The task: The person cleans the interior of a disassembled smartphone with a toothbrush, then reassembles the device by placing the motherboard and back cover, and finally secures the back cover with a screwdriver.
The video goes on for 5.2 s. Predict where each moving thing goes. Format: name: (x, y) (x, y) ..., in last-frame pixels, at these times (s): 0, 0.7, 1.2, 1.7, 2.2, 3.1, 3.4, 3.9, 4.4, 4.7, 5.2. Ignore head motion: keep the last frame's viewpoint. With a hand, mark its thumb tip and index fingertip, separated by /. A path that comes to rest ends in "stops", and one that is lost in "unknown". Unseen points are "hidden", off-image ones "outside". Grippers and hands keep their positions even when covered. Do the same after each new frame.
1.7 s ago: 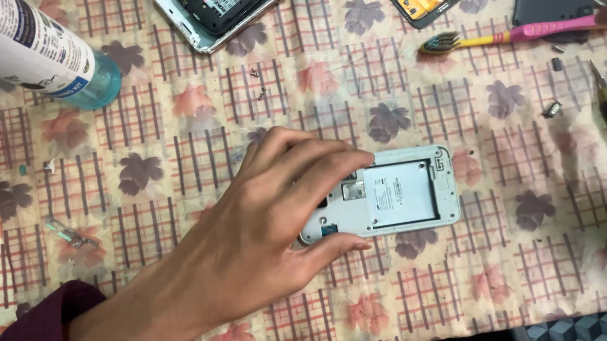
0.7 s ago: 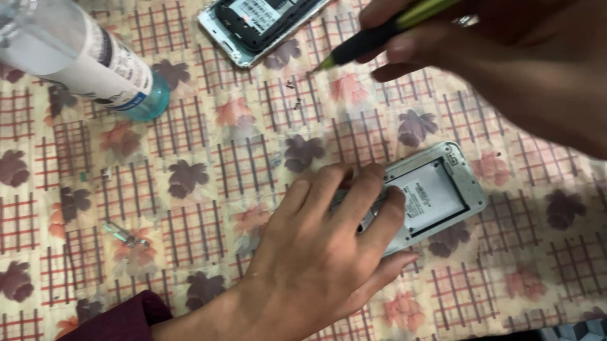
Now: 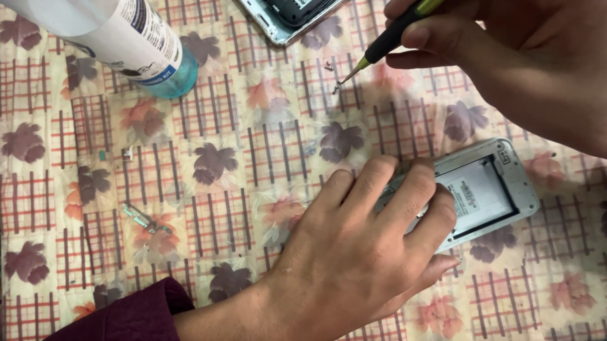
white smartphone with open back: (453, 199) (447, 201) (442, 206) (438, 209) (440, 211) (442, 212) stops
green and black screwdriver: (400, 28) (504, 46) (523, 74) (535, 94) (536, 113) (526, 127) (527, 126) (545, 127) (557, 116) (545, 85) (536, 83)
tiny metal screw: (338, 86) (456, 138) (492, 161) (496, 194) (511, 220) (508, 228) (506, 229) (511, 229) (515, 224) (494, 161) (487, 157)
left hand: (451, 270)/(434, 200) (428, 288)/(414, 165) (413, 308)/(411, 170) (403, 310)/(405, 175) (405, 311)/(406, 176) (415, 309)/(410, 176) (418, 311)/(412, 175) (419, 310)/(411, 179) (417, 312)/(414, 176) (417, 311)/(415, 174) (423, 309)/(419, 176)
right hand: (425, 26)/(409, 20) (524, 22)/(495, 17) (525, 93)/(516, 63) (525, 121)/(534, 106) (538, 143)/(534, 120) (531, 151)/(529, 127) (528, 157)/(531, 139) (527, 150)/(528, 135) (523, 121)/(518, 118) (531, 109)/(522, 112) (541, 95)/(524, 97)

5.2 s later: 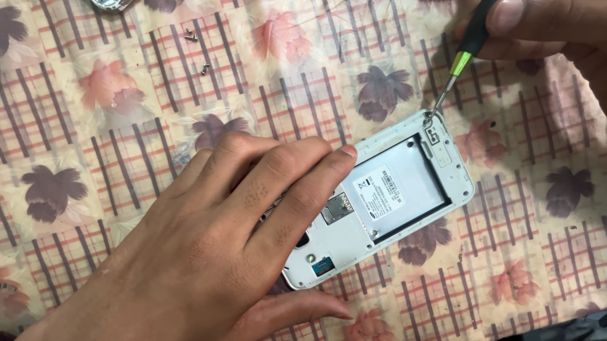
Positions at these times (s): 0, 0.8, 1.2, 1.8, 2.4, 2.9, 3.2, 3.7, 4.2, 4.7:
green and black screwdriver: (479, 24) (508, 22) (501, 30) (501, 31) (500, 29) (513, 23) (479, 53) (477, 122) (489, 134) (490, 178)
tiny metal screw: (428, 120) (428, 114) (431, 116) (425, 115) (432, 114) (432, 114) (382, 174) (383, 233) stops
left hand: (350, 318)/(335, 161) (345, 316)/(331, 162) (348, 318)/(336, 160) (342, 318)/(330, 157) (342, 316)/(326, 163) (343, 315)/(329, 159) (355, 322)/(338, 121) (358, 326)/(348, 126) (358, 326)/(349, 124) (360, 320)/(350, 121)
right hand: (483, 38)/(467, 43) (480, 46)/(464, 49) (482, 49)/(466, 50) (489, 55)/(472, 52) (495, 51)/(480, 47) (506, 32)/(467, 37) (472, 98)/(463, 48) (451, 169)/(437, 118) (454, 187)/(437, 138) (459, 217)/(442, 172)

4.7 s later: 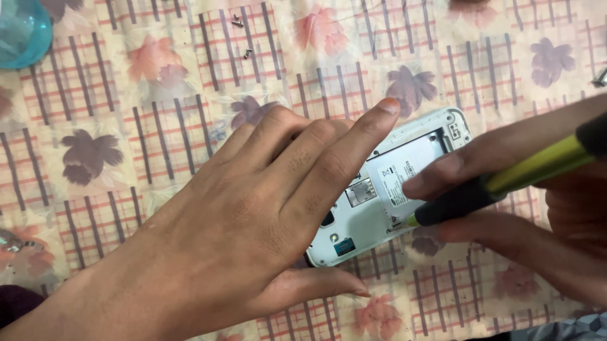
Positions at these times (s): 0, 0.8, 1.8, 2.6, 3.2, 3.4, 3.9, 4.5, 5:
white smartphone with open back: (389, 186) (381, 177) (379, 175) (387, 174) (384, 173) (383, 170) (392, 167) stops
green and black screwdriver: (498, 185) (444, 278) (460, 217) (501, 227) (469, 195) (500, 145) outside outside outside
tiny metal screw: (389, 230) (393, 235) (390, 226) (388, 223) (387, 221) stops
tiny metal screw: (248, 53) (248, 53) (248, 53) (248, 53) (248, 53) (248, 53) (248, 53) (256, 66) (301, 61)
left hand: (367, 311)/(378, 116) (353, 282)/(360, 104) (356, 285)/(367, 97) (360, 276)/(374, 86) (362, 276)/(371, 89) (364, 268)/(365, 97) (372, 249)/(360, 146) (376, 254)/(360, 147) (396, 256)/(319, 158)
right hand: (464, 221)/(453, 175) (462, 313)/(429, 258) (441, 260)/(468, 204) (429, 238)/(416, 204) (443, 218)/(411, 163) (454, 150)/(430, 123) (307, 15)/outside outside outside

